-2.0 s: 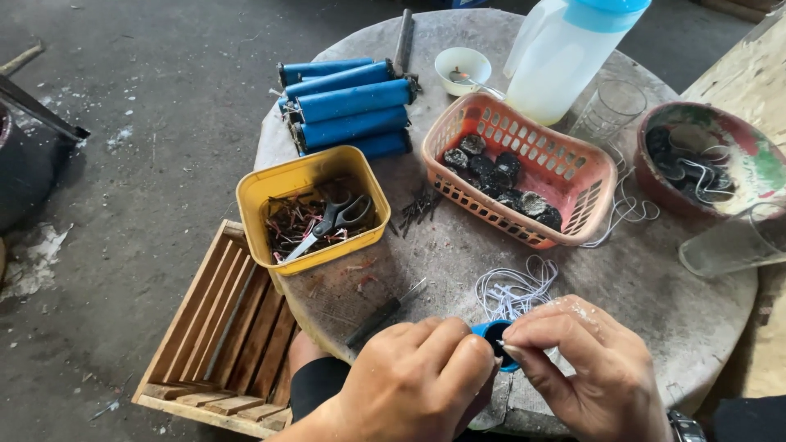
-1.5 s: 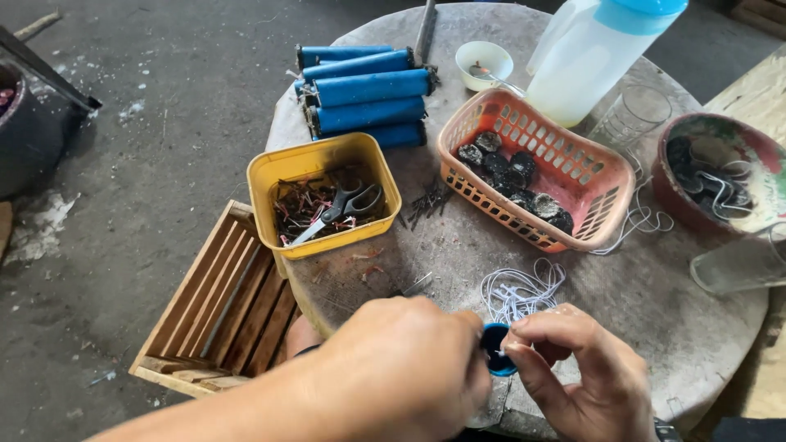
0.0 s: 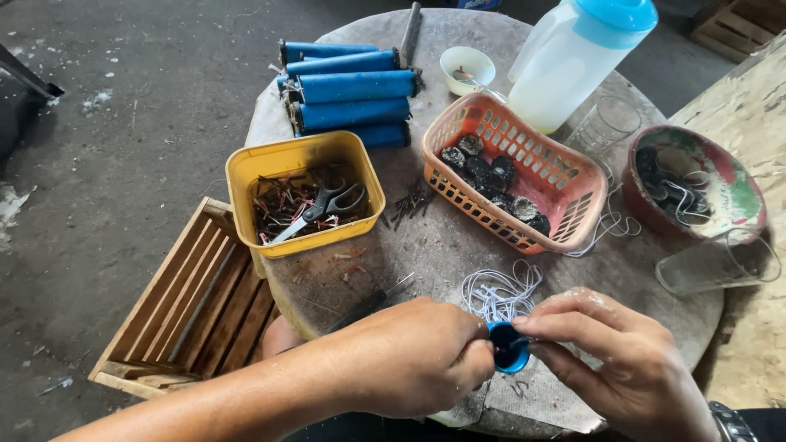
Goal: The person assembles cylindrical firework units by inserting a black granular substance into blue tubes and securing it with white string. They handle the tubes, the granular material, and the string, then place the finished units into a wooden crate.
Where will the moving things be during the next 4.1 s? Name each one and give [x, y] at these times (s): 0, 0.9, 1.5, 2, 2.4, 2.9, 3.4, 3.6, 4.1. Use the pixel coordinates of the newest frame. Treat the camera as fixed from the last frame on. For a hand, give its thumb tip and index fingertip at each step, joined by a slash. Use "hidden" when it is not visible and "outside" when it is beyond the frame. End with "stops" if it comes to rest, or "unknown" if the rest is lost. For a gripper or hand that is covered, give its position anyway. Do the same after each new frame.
blue plastic tube: [507, 347] [497, 364] [503, 370] [508, 360] stops
left hand: [489, 352]/[460, 372] [494, 338]/[462, 342] [476, 346]/[447, 376] [485, 345]/[461, 358] [495, 346]/[466, 361] [478, 364]/[466, 371] [480, 357]/[469, 361] [486, 347]/[469, 357] [492, 341]/[468, 354]
right hand: [541, 350]/[520, 326] [511, 367]/[502, 359] [509, 353]/[499, 353] [531, 346]/[519, 345] [535, 347]/[524, 347] [539, 347]/[523, 347] [536, 346]/[522, 345] [537, 345]/[520, 343] [537, 348]/[519, 351]

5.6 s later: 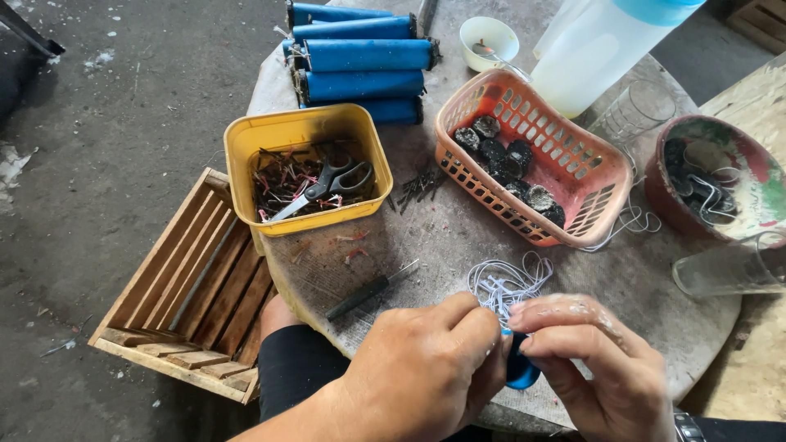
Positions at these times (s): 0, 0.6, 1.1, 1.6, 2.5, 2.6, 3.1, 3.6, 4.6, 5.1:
blue plastic tube: [519, 362] [513, 380] [506, 390] [505, 391] [505, 399] [508, 399] [508, 392] [501, 388] [478, 366] [505, 371]
left hand: [504, 339]/[476, 350] [507, 340]/[477, 345] [500, 343]/[475, 349] [501, 344]/[474, 347] [494, 351]/[469, 355] [497, 359]/[471, 361] [483, 361]/[463, 368] [472, 355]/[452, 370] [441, 327]/[441, 352] [472, 342]/[476, 353]
right hand: [539, 355]/[526, 349] [515, 372]/[512, 364] [509, 376]/[503, 371] [502, 371]/[496, 363] [508, 377]/[497, 364] [509, 377]/[497, 367] [503, 365]/[496, 368] [500, 363]/[500, 365] [489, 348]/[488, 346] [518, 348]/[513, 345]

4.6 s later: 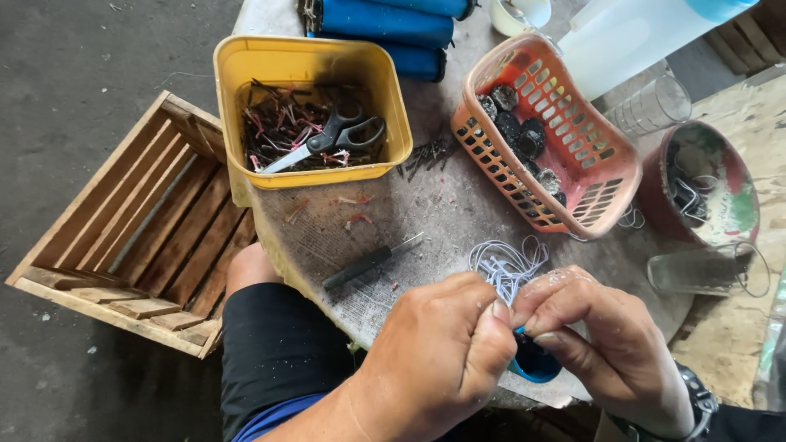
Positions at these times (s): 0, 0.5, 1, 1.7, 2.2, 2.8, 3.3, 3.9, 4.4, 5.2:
blue plastic tube: [534, 357] [557, 363] [565, 359] [548, 349] [567, 353] [568, 360] [564, 374] [561, 372] [513, 386] hidden
left hand: [503, 314]/[490, 338] [529, 331]/[522, 341] [551, 310]/[521, 333] [528, 291]/[500, 327] [545, 313]/[524, 336] [550, 317]/[532, 335] [548, 322]/[517, 345] [536, 324]/[522, 328] [474, 326]/[476, 337] [498, 295]/[497, 314]
right hand: [543, 338]/[537, 335] [571, 340]/[562, 335] [572, 335]/[565, 331] [569, 328]/[552, 322] [624, 352]/[576, 324] [599, 355]/[583, 355] [575, 358]/[569, 358] [562, 351]/[557, 348] [479, 350]/[485, 359] [727, 306]/[715, 297]

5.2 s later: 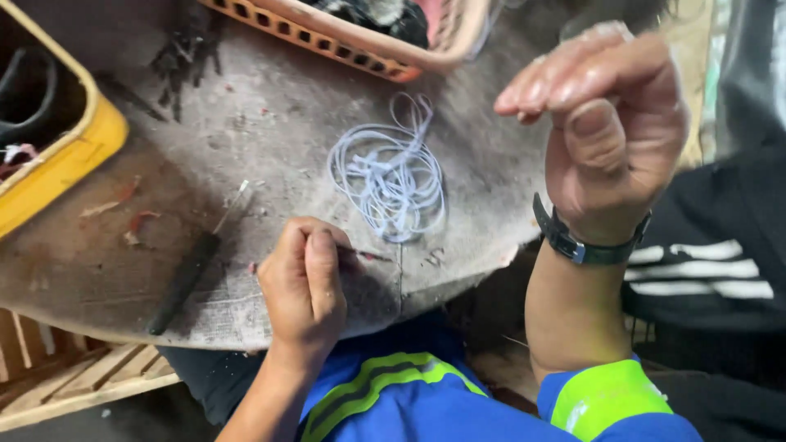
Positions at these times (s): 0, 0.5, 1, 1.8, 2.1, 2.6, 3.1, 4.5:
thin dark stick: [364, 254] [366, 256] [364, 247] [344, 230] [348, 198] hidden hidden hidden
left hand: [319, 231]/[343, 246] [323, 239]/[344, 251] [328, 235]/[339, 253] [304, 214]/[318, 231] [321, 175]/[332, 205] [325, 204]/[326, 225] [368, 206]/[365, 226] [392, 179]/[387, 207]
right hand: [589, 111]/[577, 94] [690, 257]/[643, 226] [698, 335]/[663, 326] [459, 292]/[438, 285] [410, 304]/[403, 290] [371, 348]/[376, 340] [374, 291]/[374, 280] [406, 388]/[396, 395]

